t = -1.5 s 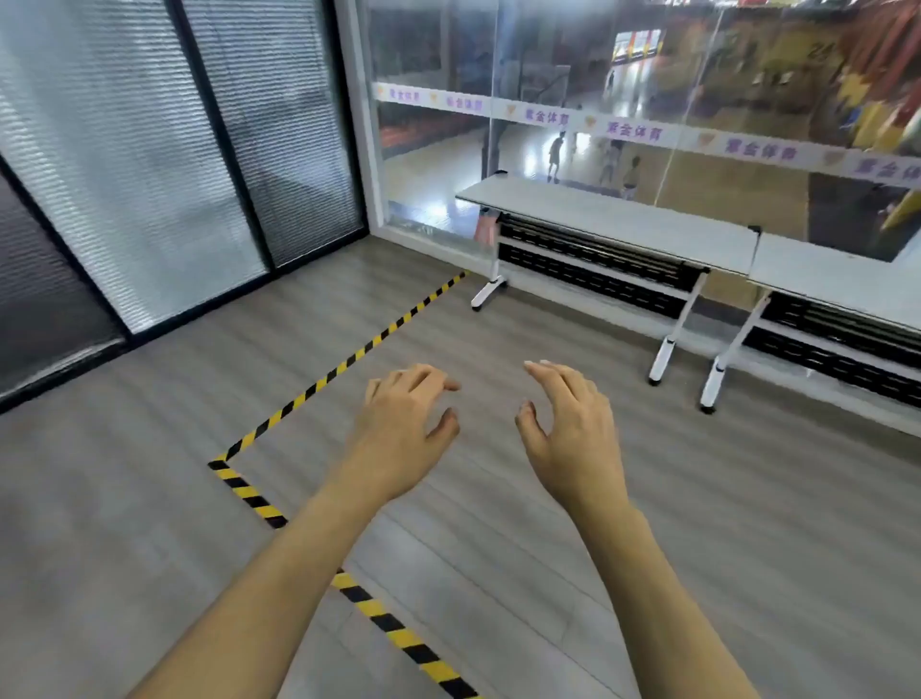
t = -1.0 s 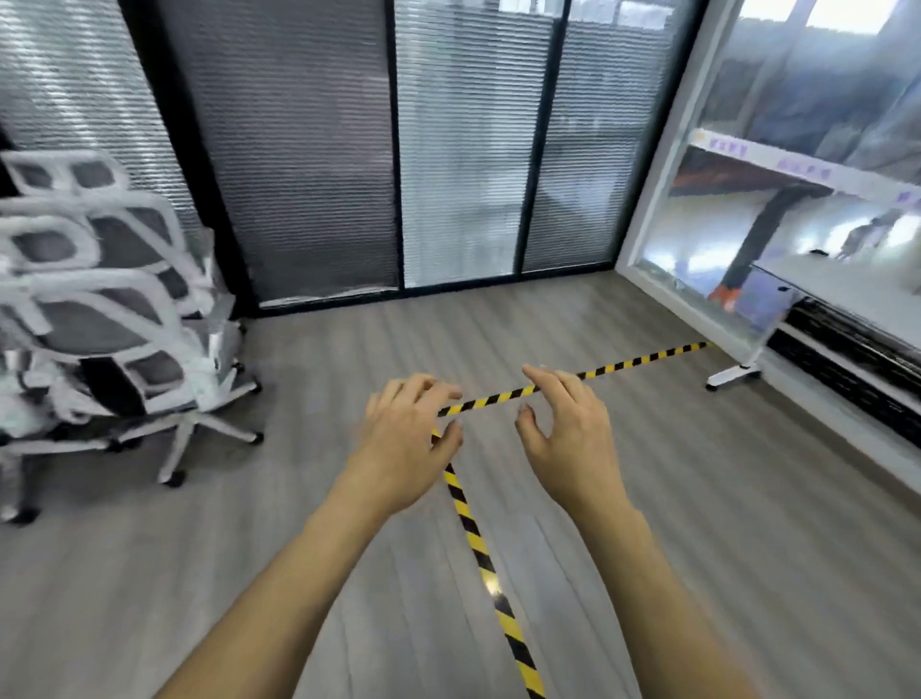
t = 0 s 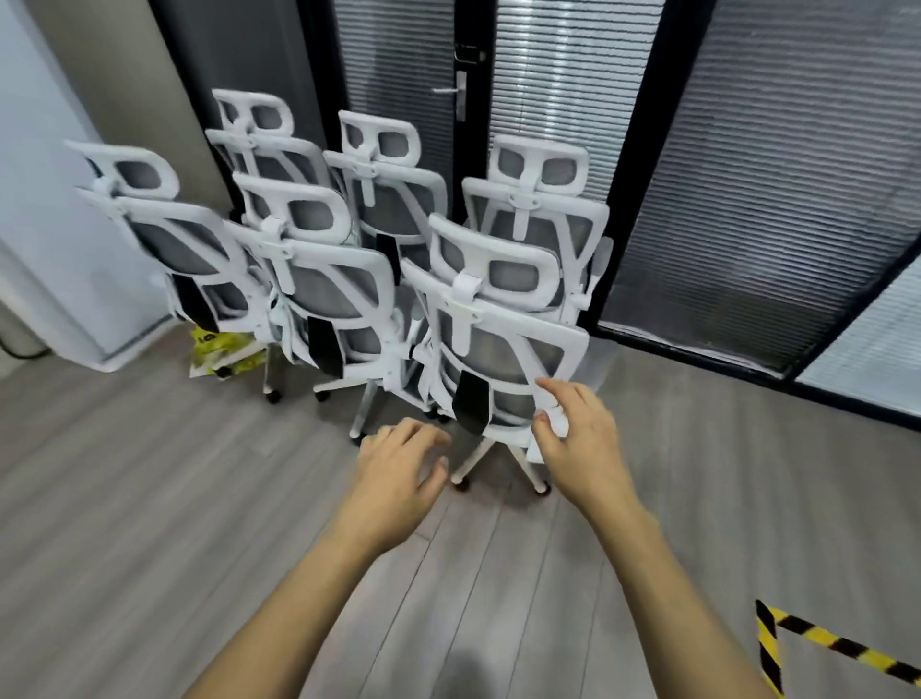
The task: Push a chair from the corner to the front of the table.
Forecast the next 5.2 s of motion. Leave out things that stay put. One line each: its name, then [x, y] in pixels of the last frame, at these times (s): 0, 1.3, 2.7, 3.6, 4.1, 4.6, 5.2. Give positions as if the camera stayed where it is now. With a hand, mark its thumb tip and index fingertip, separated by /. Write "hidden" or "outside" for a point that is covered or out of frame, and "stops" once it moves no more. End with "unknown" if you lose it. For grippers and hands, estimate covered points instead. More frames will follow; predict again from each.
white mesh office chair: [497, 357] [477, 364] outside hidden hidden hidden hidden
left hand: [441, 446]/[447, 431] [426, 307]/[429, 305] outside unknown
right hand: [537, 406]/[532, 374] [473, 342]/[503, 351] unknown

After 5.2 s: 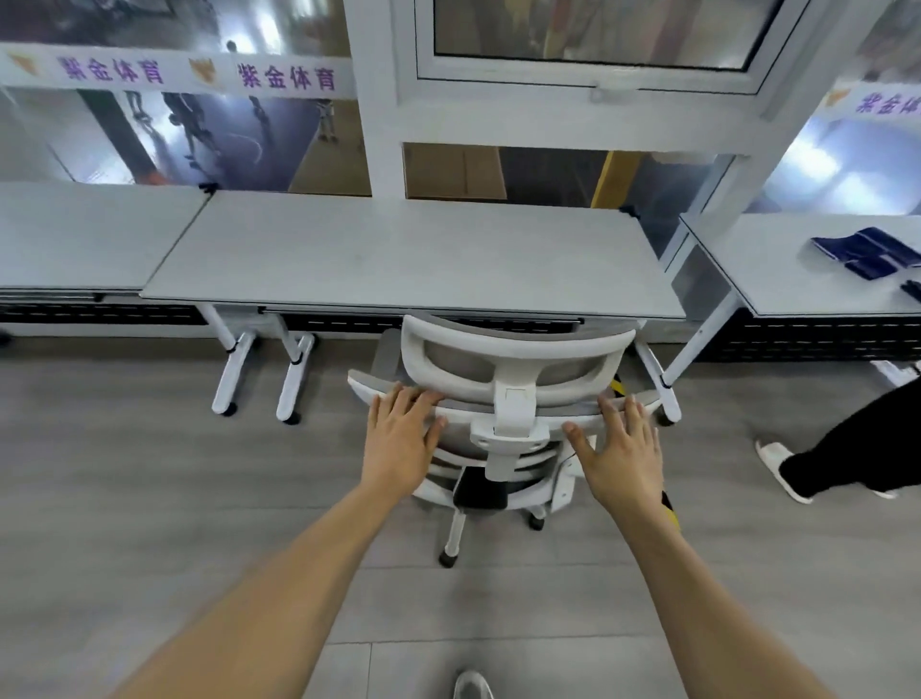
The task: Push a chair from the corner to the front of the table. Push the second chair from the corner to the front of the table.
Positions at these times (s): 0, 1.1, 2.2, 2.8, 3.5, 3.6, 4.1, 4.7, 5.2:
white mesh office chair: [504, 429] [306, 582] stops

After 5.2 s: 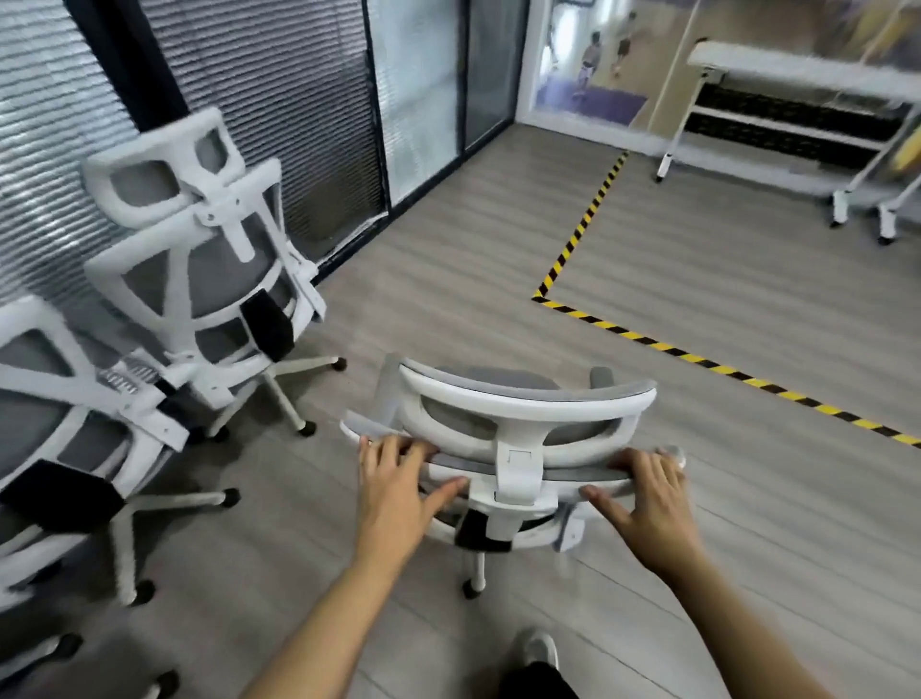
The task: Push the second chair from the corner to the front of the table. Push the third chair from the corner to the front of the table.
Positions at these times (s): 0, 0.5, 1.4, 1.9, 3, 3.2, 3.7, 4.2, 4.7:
white mesh office chair: [511, 476] [677, 364] outside outside outside outside outside outside hidden
left hand: [474, 468]/[445, 450] [693, 317]/[661, 303] outside outside outside outside outside outside outside
right hand: [600, 482]/[625, 467] [788, 353]/[804, 358] outside outside outside outside outside outside outside

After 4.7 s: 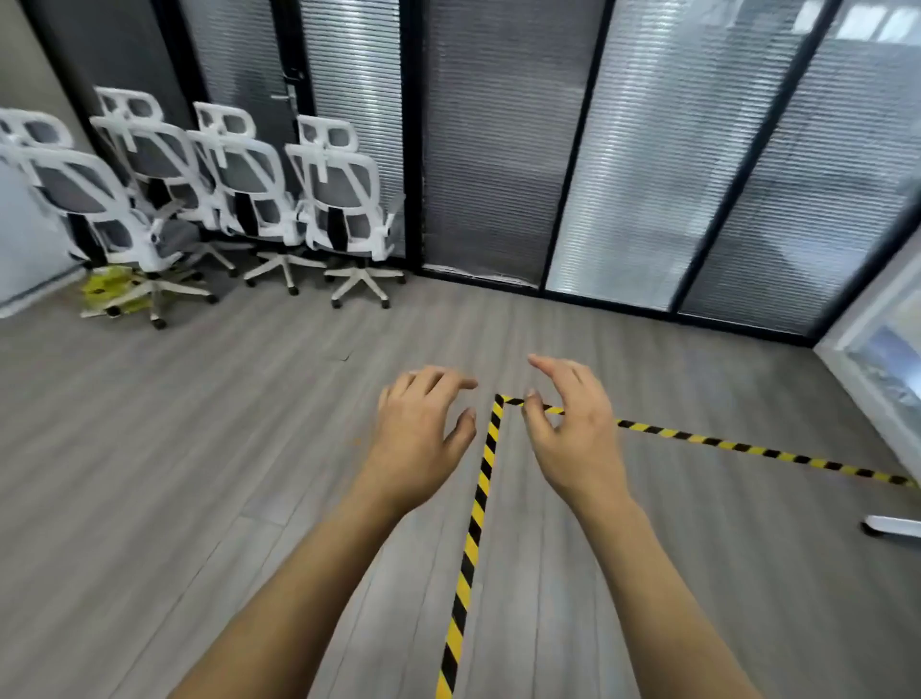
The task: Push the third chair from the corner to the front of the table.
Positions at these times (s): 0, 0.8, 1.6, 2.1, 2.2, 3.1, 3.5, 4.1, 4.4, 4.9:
white mesh office chair: [89, 202] [89, 202] [89, 202] [89, 202] [89, 202] [90, 207] [96, 218] [159, 247] [206, 264] [285, 307]
left hand: [470, 407]/[475, 385] [128, 207]/[129, 206] [11, 132]/[15, 133] outside outside [3, 144]/[9, 148] [18, 149]/[32, 154] [105, 171]/[120, 172] [160, 185]/[174, 186] [259, 222]/[272, 221]
right hand: [532, 392]/[529, 359] [168, 203]/[159, 189] [49, 130]/[42, 122] [7, 113]/[4, 108] [12, 115]/[11, 110] [30, 150]/[49, 153] [22, 161]/[34, 164] [84, 186]/[91, 196] [128, 203]/[133, 216] [217, 242]/[219, 255]

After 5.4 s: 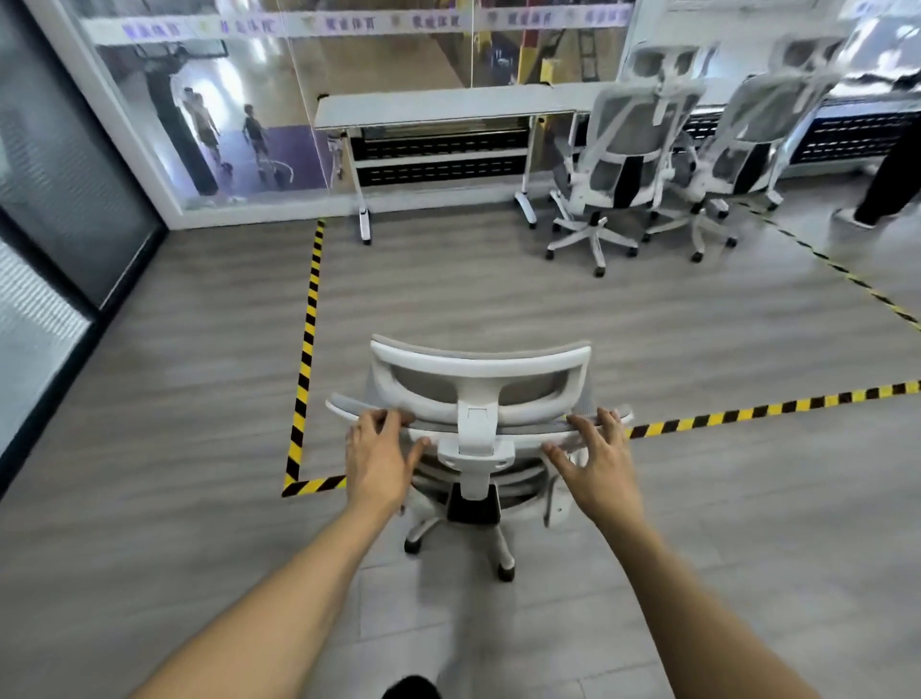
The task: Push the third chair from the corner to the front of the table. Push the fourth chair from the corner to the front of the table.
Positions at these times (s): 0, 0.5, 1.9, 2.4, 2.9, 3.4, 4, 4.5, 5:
white mesh office chair: [476, 447] [499, 301] [505, 155] [497, 162] stops
left hand: [425, 437]/[409, 422] [470, 240]/[460, 234] [498, 105]/[494, 92] [505, 71]/[502, 68] [482, 87]/[473, 85] [476, 225]/[463, 225] outside unknown
right hand: [547, 444]/[568, 419] [549, 240]/[564, 232] [550, 97]/[549, 89] [520, 66]/[514, 63] [473, 79]/[464, 74] [432, 206]/[421, 203] outside unknown

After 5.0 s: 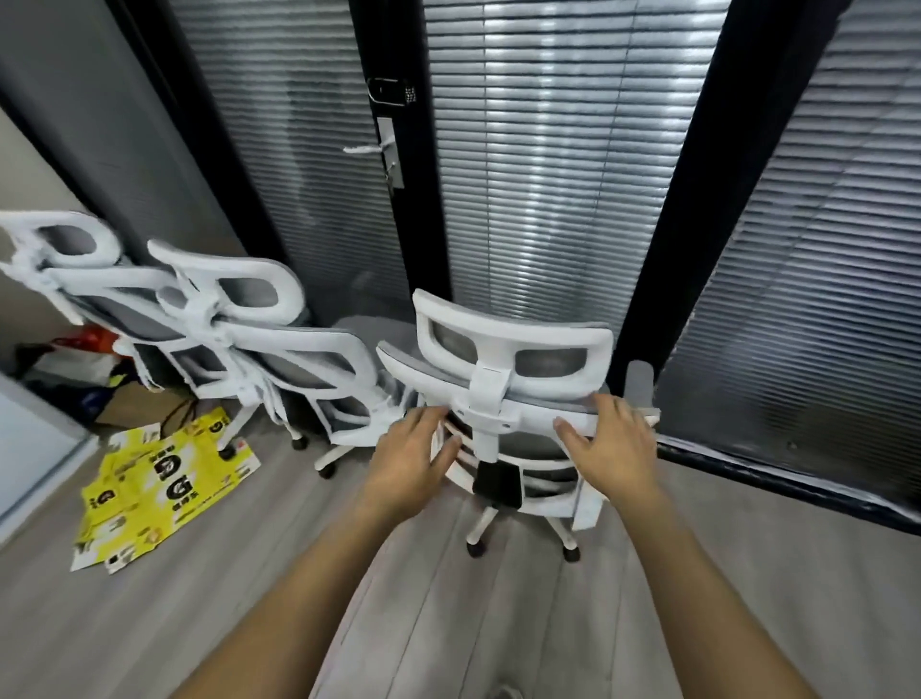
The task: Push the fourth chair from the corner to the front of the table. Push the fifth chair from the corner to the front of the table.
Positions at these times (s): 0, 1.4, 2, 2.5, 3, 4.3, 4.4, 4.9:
white mesh office chair: [507, 418] outside hidden hidden hidden hidden hidden hidden
left hand: [454, 436]/[446, 407] outside unknown
right hand: [560, 422]/[587, 405] outside unknown

